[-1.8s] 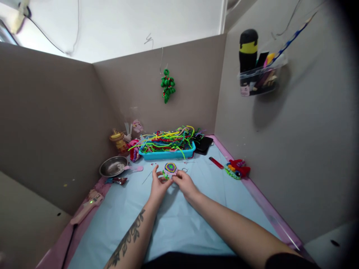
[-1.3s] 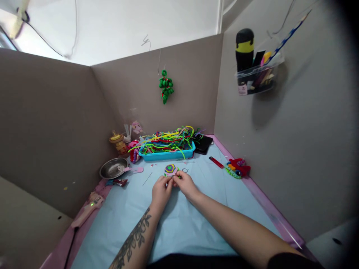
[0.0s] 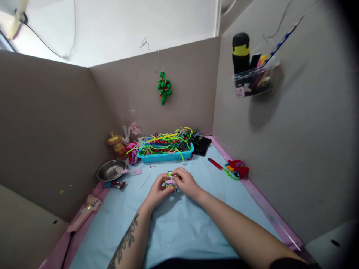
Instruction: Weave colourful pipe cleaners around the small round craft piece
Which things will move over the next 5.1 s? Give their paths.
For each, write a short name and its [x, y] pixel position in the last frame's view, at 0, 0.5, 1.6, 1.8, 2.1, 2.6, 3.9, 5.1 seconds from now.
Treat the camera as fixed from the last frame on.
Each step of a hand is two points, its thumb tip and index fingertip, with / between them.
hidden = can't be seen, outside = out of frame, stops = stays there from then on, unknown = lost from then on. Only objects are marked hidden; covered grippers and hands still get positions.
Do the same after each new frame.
left hand: [173, 187]/[170, 181] [167, 180]/[168, 183] [169, 182]/[169, 180] [170, 182]/[171, 178] [170, 183]/[172, 179] [172, 185]/[175, 181] [168, 179]/[171, 181] [171, 182]/[172, 183]
right hand: [175, 177]/[171, 177] [173, 177]/[172, 178] [171, 179]/[173, 184] [172, 179]/[173, 182] stops

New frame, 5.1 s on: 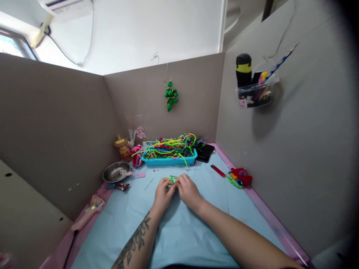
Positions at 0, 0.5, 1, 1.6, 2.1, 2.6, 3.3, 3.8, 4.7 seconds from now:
left hand: [175, 186]/[175, 187] [171, 181]/[173, 185] [172, 184]/[171, 183] [169, 182]/[170, 184] [170, 183]/[168, 186] [167, 181]/[159, 185] [167, 181]/[160, 184] [173, 185]/[167, 187] [172, 184]/[166, 182]
right hand: [179, 183]/[175, 185] [180, 178]/[178, 177] [178, 180]/[179, 184] [177, 179]/[180, 183] [177, 180]/[180, 183] [179, 178]/[179, 177] [181, 177]/[178, 175] [175, 186]/[173, 188] [175, 185]/[171, 183]

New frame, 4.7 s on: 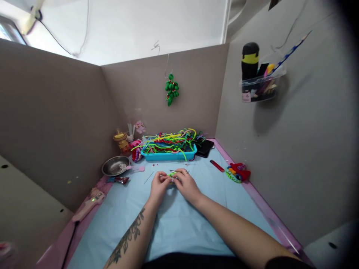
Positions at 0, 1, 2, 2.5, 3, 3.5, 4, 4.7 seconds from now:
left hand: [172, 178]/[166, 175] [173, 180]/[170, 174] [169, 178]/[170, 174] [172, 181]/[176, 178] [173, 180]/[176, 178] [174, 181]/[175, 181] stops
right hand: [175, 179]/[171, 177] [175, 180]/[172, 181] [176, 177]/[173, 178] [177, 176]/[174, 177] [177, 177]/[174, 178] [178, 179]/[175, 180] [179, 181]/[177, 174] [180, 180]/[177, 172]

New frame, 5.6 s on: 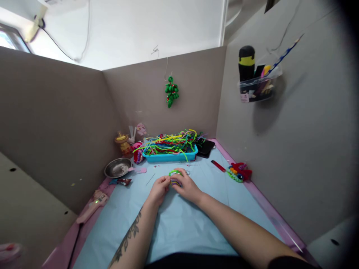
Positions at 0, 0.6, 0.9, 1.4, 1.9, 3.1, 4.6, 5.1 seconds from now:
round multicoloured pipe cleaner craft piece: [174, 179] [174, 179] [174, 180] [175, 179] [175, 179] [172, 176] [169, 173] [172, 175]
left hand: [172, 178]/[173, 181] [172, 178]/[173, 182] [173, 178]/[173, 183] [174, 179]/[174, 182] [169, 175]/[170, 173] [175, 183]/[169, 167] [167, 174]/[161, 166] [170, 178]/[166, 168]
right hand: [175, 186]/[170, 178] [175, 186]/[171, 180] [176, 186]/[172, 177] [176, 185]/[174, 177] [178, 174]/[178, 174] [177, 176]/[176, 176] [178, 172]/[178, 172] [175, 178]/[173, 178]

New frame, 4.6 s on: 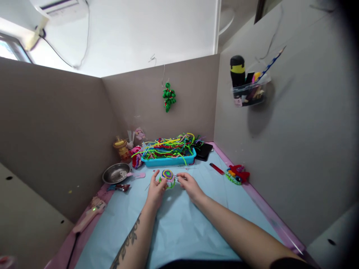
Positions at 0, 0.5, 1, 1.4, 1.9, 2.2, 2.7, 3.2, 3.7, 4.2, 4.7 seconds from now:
round multicoloured pipe cleaner craft piece: [168, 177] [171, 180] [172, 182] [171, 183] [170, 185] [171, 183] [170, 180] [174, 176] [176, 182] [174, 184] [173, 184]
left hand: [166, 179]/[160, 170] [169, 183]/[165, 173] [172, 188]/[168, 176] [171, 188]/[167, 177] [167, 184]/[166, 172] [169, 186]/[169, 173] [169, 185]/[168, 173] [170, 182]/[162, 176] [171, 182]/[165, 172] [172, 184]/[166, 174] [167, 181]/[166, 173]
right hand: [177, 177]/[177, 176] [174, 183]/[172, 182] [175, 184]/[172, 181] [175, 184]/[172, 182] [174, 182]/[171, 183] [175, 183]/[171, 182] [175, 180]/[172, 179] [178, 176]/[178, 176] [177, 178]/[175, 178] [175, 181]/[176, 184] [176, 180]/[177, 183]

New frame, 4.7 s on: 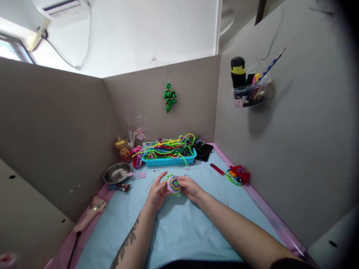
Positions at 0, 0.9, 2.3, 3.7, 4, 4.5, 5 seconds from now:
round multicoloured pipe cleaner craft piece: [174, 185] [174, 183] [171, 179] [171, 178] [170, 181] [171, 187] [174, 177]
left hand: [167, 181]/[167, 173] [167, 179]/[161, 171] [164, 179]/[157, 171] [165, 179]/[161, 172] [165, 179]/[160, 171] [167, 181]/[164, 173] [163, 178]/[159, 172]

